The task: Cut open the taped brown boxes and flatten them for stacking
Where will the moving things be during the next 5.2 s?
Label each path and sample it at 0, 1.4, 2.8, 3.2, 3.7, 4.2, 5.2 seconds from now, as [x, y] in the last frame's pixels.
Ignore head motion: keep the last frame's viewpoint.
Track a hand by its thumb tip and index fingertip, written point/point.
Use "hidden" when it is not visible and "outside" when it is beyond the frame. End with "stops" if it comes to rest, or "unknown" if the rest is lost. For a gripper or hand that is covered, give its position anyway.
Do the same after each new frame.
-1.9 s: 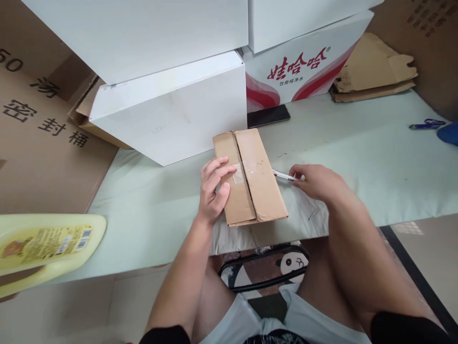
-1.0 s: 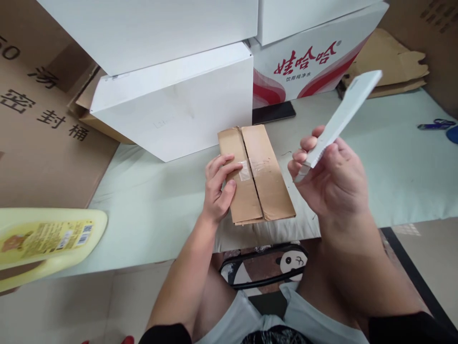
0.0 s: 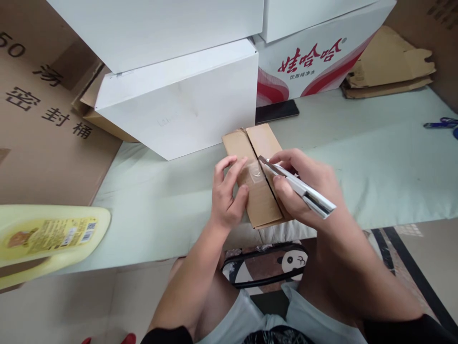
white utility knife: [299, 188] [293, 194] [305, 195] [304, 196] [306, 197] [306, 198] [303, 202]
right hand: [275, 178]/[271, 171] [271, 181]/[268, 177] [282, 185]/[278, 181] [281, 185]/[275, 181] [279, 187]/[274, 183] [279, 187]/[274, 184] [278, 190]/[275, 190]

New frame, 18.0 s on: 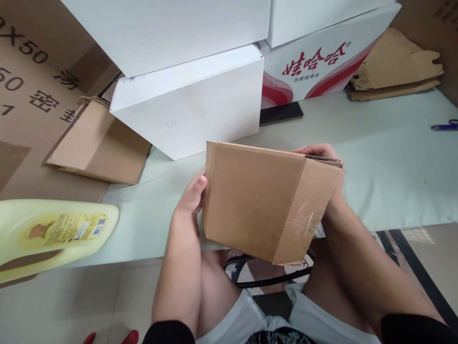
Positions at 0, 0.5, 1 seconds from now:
small taped brown cardboard box: [268, 203] [267, 218] [266, 227]
right hand: [306, 159]/[302, 158] [304, 158]/[300, 160] [293, 167]/[295, 166]

